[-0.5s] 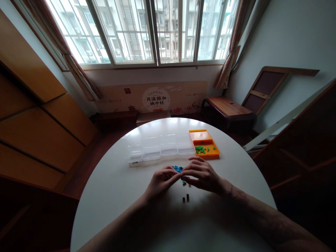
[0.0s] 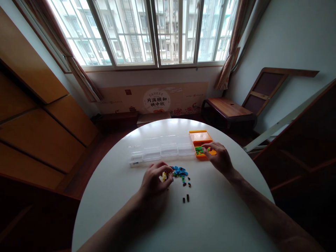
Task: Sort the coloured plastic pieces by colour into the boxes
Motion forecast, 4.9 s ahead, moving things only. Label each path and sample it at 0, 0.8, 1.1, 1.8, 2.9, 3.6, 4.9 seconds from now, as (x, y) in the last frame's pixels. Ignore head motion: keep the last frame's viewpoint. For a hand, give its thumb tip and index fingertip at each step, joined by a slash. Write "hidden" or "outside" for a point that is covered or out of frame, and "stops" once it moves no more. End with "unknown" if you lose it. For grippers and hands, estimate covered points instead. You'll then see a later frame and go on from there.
left hand: (172, 175)/(172, 174) (172, 176)/(173, 176) (177, 172)/(176, 173) (181, 176)/(181, 177) (172, 176)/(173, 176) (173, 175)/(173, 177) (179, 177)/(178, 179)
right hand: (204, 149)/(203, 148) (197, 153)/(197, 156) (187, 171)/(185, 168) (184, 175)/(181, 175) (196, 153)/(195, 154) (194, 157)/(193, 158) (182, 178)/(180, 178)

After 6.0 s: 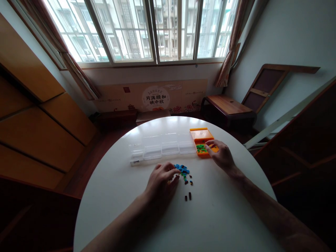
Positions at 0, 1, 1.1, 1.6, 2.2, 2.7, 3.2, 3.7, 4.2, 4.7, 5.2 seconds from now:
small green plastic piece: hidden hidden hidden hidden hidden hidden (179, 171) (182, 173) (194, 158) hidden hidden
left hand: (177, 175)/(180, 174) (179, 173)/(178, 174) (180, 173)/(179, 175) (183, 177)/(183, 178) (177, 175)/(178, 173) (177, 175)/(180, 176) (178, 172)/(177, 173) (180, 174)/(180, 174) (178, 173)/(179, 174) (177, 173)/(178, 175) (182, 181)/(187, 180)
right hand: (206, 146)/(207, 146) (188, 174)/(186, 171) (186, 180)/(185, 175) (186, 178)/(185, 177) (207, 145)/(209, 146) (203, 149)/(203, 149) (194, 163)/(192, 163) (186, 177)/(184, 176) (195, 159)/(194, 160) (206, 147)/(206, 147) (196, 158)/(195, 158)

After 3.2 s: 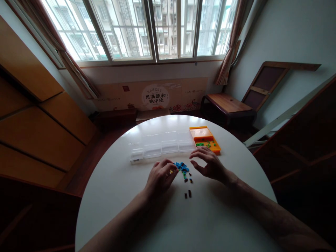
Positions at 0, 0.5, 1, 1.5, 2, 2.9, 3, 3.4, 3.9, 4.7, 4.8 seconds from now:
small green plastic piece: (177, 169) (181, 171) (193, 156) hidden hidden hidden hidden hidden hidden hidden hidden
left hand: (176, 170)/(176, 172) (179, 172)/(179, 172) (177, 171)/(178, 172) (176, 171)/(177, 173) (181, 179)/(185, 178) (181, 176)/(179, 176) (180, 173)/(178, 175) (182, 175)/(179, 176) (181, 176)/(182, 174) stops
right hand: (192, 162)/(191, 161) (184, 175)/(183, 174) (194, 157)/(193, 158) (205, 145)/(205, 145) (195, 156)/(194, 156) (192, 161)/(191, 162) (191, 165)/(189, 165) (184, 179)/(183, 177) (186, 174)/(184, 174) (205, 146)/(205, 145) (206, 145)/(206, 144)

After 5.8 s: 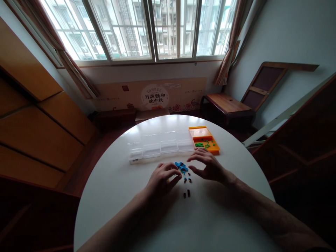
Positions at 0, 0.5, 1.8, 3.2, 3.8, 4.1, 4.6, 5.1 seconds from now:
right hand: (190, 167)/(188, 163) (183, 179)/(182, 178) (202, 145)/(203, 148) (195, 154)/(195, 158) (192, 160)/(193, 164) (191, 161)/(192, 165) (189, 166)/(189, 168) (185, 177)/(184, 177)

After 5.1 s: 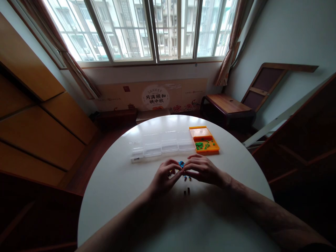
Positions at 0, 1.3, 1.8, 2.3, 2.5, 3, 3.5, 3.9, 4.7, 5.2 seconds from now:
small brown plastic piece: hidden hidden (168, 161) (173, 164) (176, 166) (188, 143) (189, 145) stops
small brown plastic piece: hidden hidden hidden hidden hidden hidden hidden (169, 169) (177, 166) (190, 146)
left hand: (183, 173)/(183, 173) (169, 167)/(168, 167) (169, 161)/(169, 164) (173, 165)/(173, 167) (175, 167)/(174, 171) (167, 162)/(166, 168) (168, 173)/(168, 173) (171, 172)/(170, 173) (177, 167)/(177, 169) (169, 165)/(169, 166)
right hand: (185, 174)/(184, 174) (200, 149)/(198, 149) (192, 161)/(190, 162) (179, 170)/(177, 164) (179, 169)/(177, 166) (193, 145)/(192, 145) (192, 148)/(190, 147) (190, 152)/(187, 152) (179, 170)/(178, 169) (192, 146)/(191, 146)

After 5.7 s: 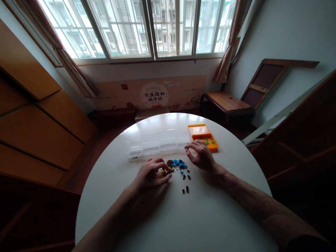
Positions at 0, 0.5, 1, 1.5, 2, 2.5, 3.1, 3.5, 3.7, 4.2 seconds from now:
small brown plastic piece: hidden hidden (172, 166) (177, 163) (186, 146) (186, 146) (186, 146) (186, 146) (186, 146) hidden
small brown plastic piece: hidden hidden hidden hidden hidden hidden (174, 165) (177, 166) (177, 165) (186, 145)
left hand: (169, 175)/(168, 173) (170, 173)/(170, 174) (172, 168)/(171, 170) (172, 167)/(172, 168) (168, 168)/(168, 169) (172, 170)/(173, 172) (173, 167)/(174, 167) (176, 167)/(176, 169) (176, 166)/(176, 167) (175, 171)/(176, 170)
right hand: (187, 151)/(186, 151) (187, 151)/(184, 152) (178, 170)/(178, 167) (179, 164)/(178, 164) (190, 145)/(189, 146) (187, 151)/(185, 151) (180, 164)/(179, 158) (178, 169)/(178, 166) (179, 168)/(177, 167) (187, 147)/(186, 147)

